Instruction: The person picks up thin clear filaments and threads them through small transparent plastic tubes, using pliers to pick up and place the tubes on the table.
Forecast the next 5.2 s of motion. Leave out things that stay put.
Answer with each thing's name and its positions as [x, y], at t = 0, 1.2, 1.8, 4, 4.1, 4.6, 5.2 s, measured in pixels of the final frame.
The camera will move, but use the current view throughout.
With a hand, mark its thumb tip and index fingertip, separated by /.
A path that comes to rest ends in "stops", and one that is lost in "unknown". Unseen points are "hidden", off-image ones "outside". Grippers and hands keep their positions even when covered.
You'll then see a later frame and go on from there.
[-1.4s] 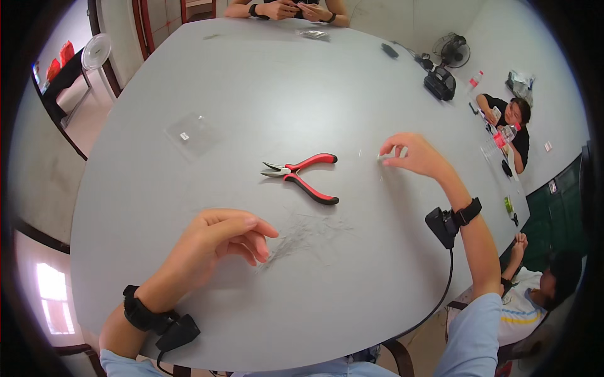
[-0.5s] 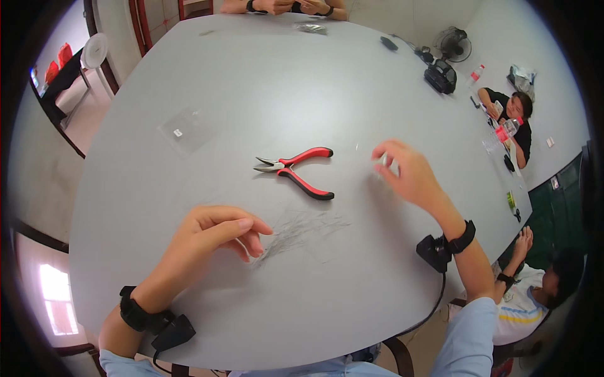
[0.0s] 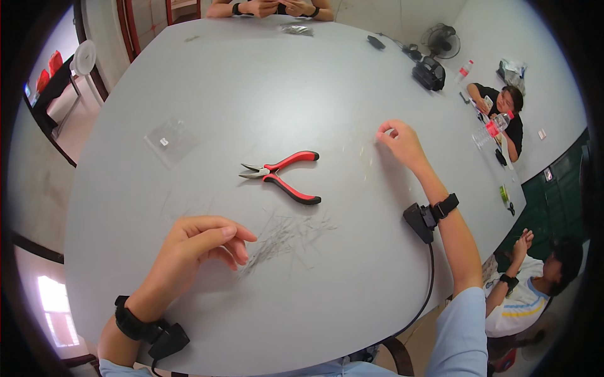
thin clear filament: [377, 141] [373, 122] [306, 168] [257, 198] [258, 200] [262, 204] [268, 204]
left hand: [228, 228]/[246, 241] [231, 226]/[249, 242] [284, 217]/[292, 198] [254, 196]/[265, 187] [254, 196]/[266, 187] [252, 199]/[267, 200] unknown
right hand: [378, 137]/[380, 134] [386, 115]/[381, 110] [327, 143]/[324, 149] [275, 193]/[286, 139] [275, 196]/[286, 135] [282, 221]/[264, 182] [295, 217]/[289, 217]

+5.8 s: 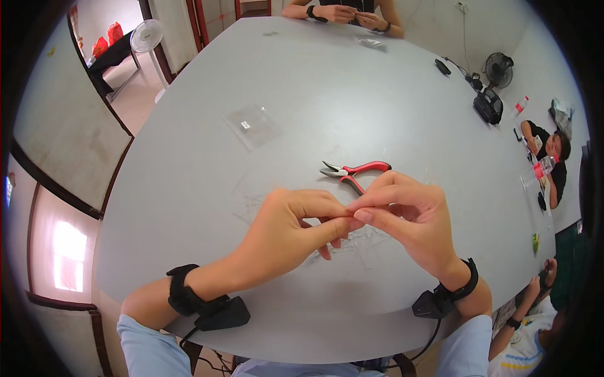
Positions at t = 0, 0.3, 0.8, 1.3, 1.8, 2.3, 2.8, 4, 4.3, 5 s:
thin clear filament: [353, 214] [357, 219] [358, 224] [359, 226] [355, 226] [355, 226] [356, 202] [328, 223] [331, 235] [345, 251]
left hand: [353, 221]/[351, 233] [353, 232]/[361, 233] [355, 242]/[368, 236] [357, 245]/[367, 238] [360, 238]/[362, 242] [357, 241]/[361, 243] [343, 203]/[349, 205] [242, 100]/[268, 97] [232, 91]/[251, 95] [254, 101]/[269, 102]
right hand: [361, 215]/[355, 204] [367, 214]/[360, 211] [368, 216]/[360, 215] [367, 218]/[358, 215] [363, 219]/[355, 217] [365, 220]/[357, 220] [361, 208]/[339, 200] [343, 226]/[343, 232] [339, 239]/[342, 252] [349, 257]/[363, 268]

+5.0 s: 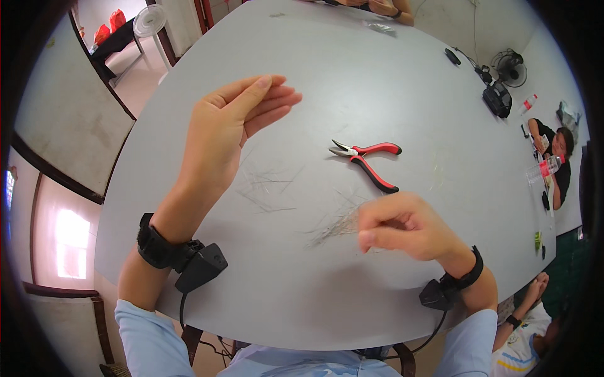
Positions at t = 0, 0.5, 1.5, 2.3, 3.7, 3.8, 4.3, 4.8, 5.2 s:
thin clear filament: [357, 234] [370, 212] [370, 208] [373, 196] [381, 206] [380, 206] [383, 199] [370, 198] [370, 201]
small transparent plastic tube: hidden hidden hidden hidden [364, 222] [363, 221] [353, 211] [342, 201] [340, 199]
left hand: [264, 75]/[280, 78] [355, 206]/[386, 174] [345, 208]/[362, 197] [364, 193]/[366, 197] [356, 225]/[357, 217] [355, 225]/[355, 218] [342, 212]/[344, 206] [328, 197]/[325, 198] [327, 195]/[324, 196]
right hand: [360, 240]/[373, 252] [370, 213]/[388, 233] [374, 212]/[384, 235] [378, 200]/[372, 207] [389, 205]/[386, 211] [387, 206]/[385, 212] [389, 199]/[388, 204] [378, 198]/[374, 203] [377, 202]/[376, 209]

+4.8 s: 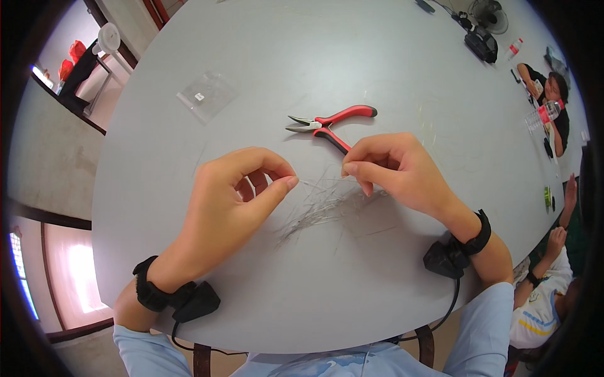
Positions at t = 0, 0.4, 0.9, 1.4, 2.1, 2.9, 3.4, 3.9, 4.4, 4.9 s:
thin clear filament: [343, 172] [342, 177] [343, 175] [335, 198] [343, 206] [339, 209] [337, 208] [337, 203] [338, 206] [337, 209]
small transparent plastic tube: [305, 183] [302, 182] [302, 180] [330, 203] [334, 203] [331, 202] [330, 203] [330, 204] [329, 201] [331, 206]
left hand: [286, 182]/[283, 183] [284, 180]/[281, 181] [282, 179]/[280, 180] [312, 209]/[315, 195] [315, 202]/[322, 206] [314, 199]/[325, 214] [314, 200]/[324, 217] [315, 201]/[325, 218] [311, 194]/[323, 216] [318, 202]/[324, 222]
right hand: [353, 171]/[350, 177] [351, 176]/[351, 185] [352, 171]/[350, 183] [347, 196]/[346, 204] [359, 212]/[363, 213] [354, 205]/[352, 213] [354, 213]/[351, 217] [359, 206]/[351, 209] [354, 213]/[354, 212] [356, 212]/[349, 217]

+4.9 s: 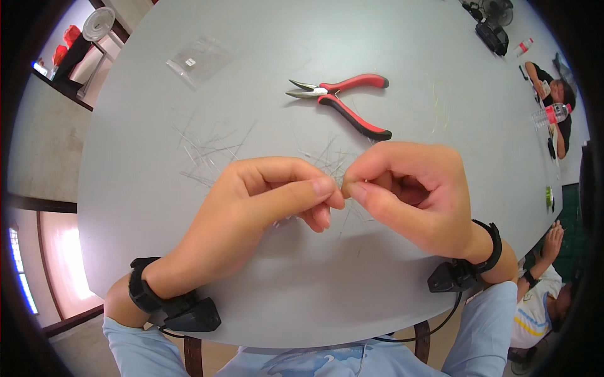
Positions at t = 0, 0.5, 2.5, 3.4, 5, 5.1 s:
small transparent plastic tube: [338, 185] [341, 196] hidden [337, 200] stops
left hand: [323, 179]/[329, 203] [326, 203]/[330, 210] unknown
right hand: [366, 193]/[358, 198] [364, 184]/[355, 190] [366, 201]/[366, 203] [371, 198]/[361, 198] [372, 205]/[357, 197] [372, 204]/[356, 195]

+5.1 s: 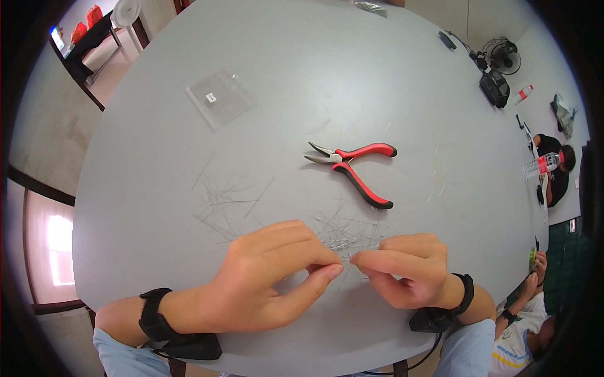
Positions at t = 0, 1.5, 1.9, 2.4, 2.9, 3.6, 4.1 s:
thin clear filament: [351, 261] [352, 265] [348, 266] [348, 270] stops
small transparent plastic tube: [343, 265] [347, 272] [345, 273] stops
right hand: [371, 265]/[361, 261] [371, 265]/[359, 263] [369, 268]/[355, 264] [365, 272]/[354, 269] [365, 275]/[357, 273] stops

